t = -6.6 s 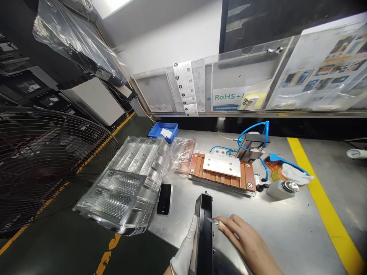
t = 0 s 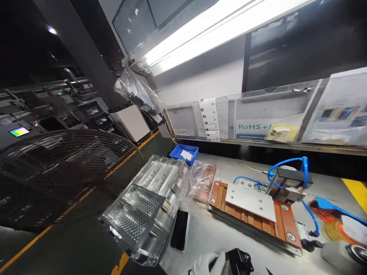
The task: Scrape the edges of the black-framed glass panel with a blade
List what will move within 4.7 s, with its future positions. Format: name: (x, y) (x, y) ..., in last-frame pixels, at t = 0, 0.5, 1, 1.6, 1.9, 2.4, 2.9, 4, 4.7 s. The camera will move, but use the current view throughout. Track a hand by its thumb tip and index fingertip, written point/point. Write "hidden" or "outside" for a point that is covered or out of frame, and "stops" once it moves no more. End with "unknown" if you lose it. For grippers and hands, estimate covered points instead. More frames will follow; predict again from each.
black-framed glass panel: outside outside outside outside outside outside outside (204, 262) (203, 264)
scraper blade: hidden outside outside outside (265, 269) outside hidden outside outside

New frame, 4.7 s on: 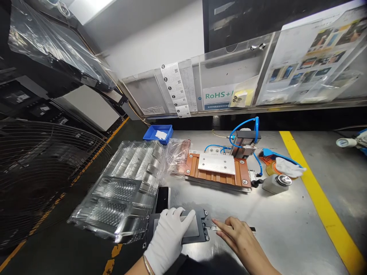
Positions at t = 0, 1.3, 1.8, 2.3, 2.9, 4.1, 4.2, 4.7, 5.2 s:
black-framed glass panel: (179, 228) (186, 216) (190, 224) (192, 225) (192, 227) (186, 226) (186, 226) (188, 230) (184, 225)
scraper blade: (227, 228) hidden (219, 236) (221, 240) (223, 243) (224, 237) (225, 232) (222, 226) (227, 229)
left hand: (176, 235)/(193, 211) (174, 225)/(181, 211) (189, 232)/(203, 244) (189, 236)/(208, 244) (191, 239)/(208, 258) unknown

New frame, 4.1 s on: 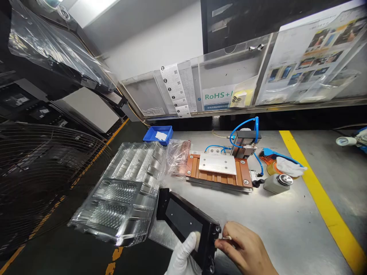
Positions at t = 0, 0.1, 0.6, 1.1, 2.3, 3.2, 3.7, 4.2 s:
black-framed glass panel: (188, 228) (188, 228) (190, 232) (186, 227) (183, 221) hidden hidden hidden
scraper blade: (227, 238) (227, 233) (224, 227) (230, 230) (219, 245) (215, 248) (217, 244) (237, 227)
right hand: (215, 238)/(229, 246) (216, 237)/(226, 241) (218, 235)/(221, 233) (219, 232)/(216, 229) (208, 243)/(220, 249) (210, 233)/(202, 244) (212, 234)/(209, 247) (210, 230)/(213, 223)

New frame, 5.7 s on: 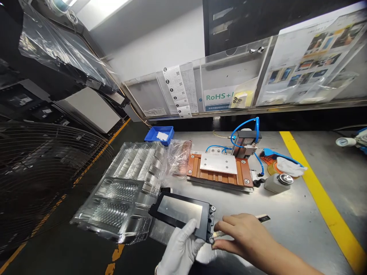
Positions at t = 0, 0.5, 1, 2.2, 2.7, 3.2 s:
black-framed glass panel: (181, 213) (169, 222) hidden (168, 220) (173, 212) (195, 226)
scraper blade: (235, 228) (236, 222) (233, 223) (237, 220) (230, 220) (223, 220)
left hand: (198, 220)/(204, 218) (198, 229)/(191, 219) unknown
right hand: (215, 246)/(221, 237) (215, 228)/(219, 226) (211, 226)/(217, 227) (207, 221)/(221, 225) (222, 217)/(219, 213) (228, 222)/(214, 216)

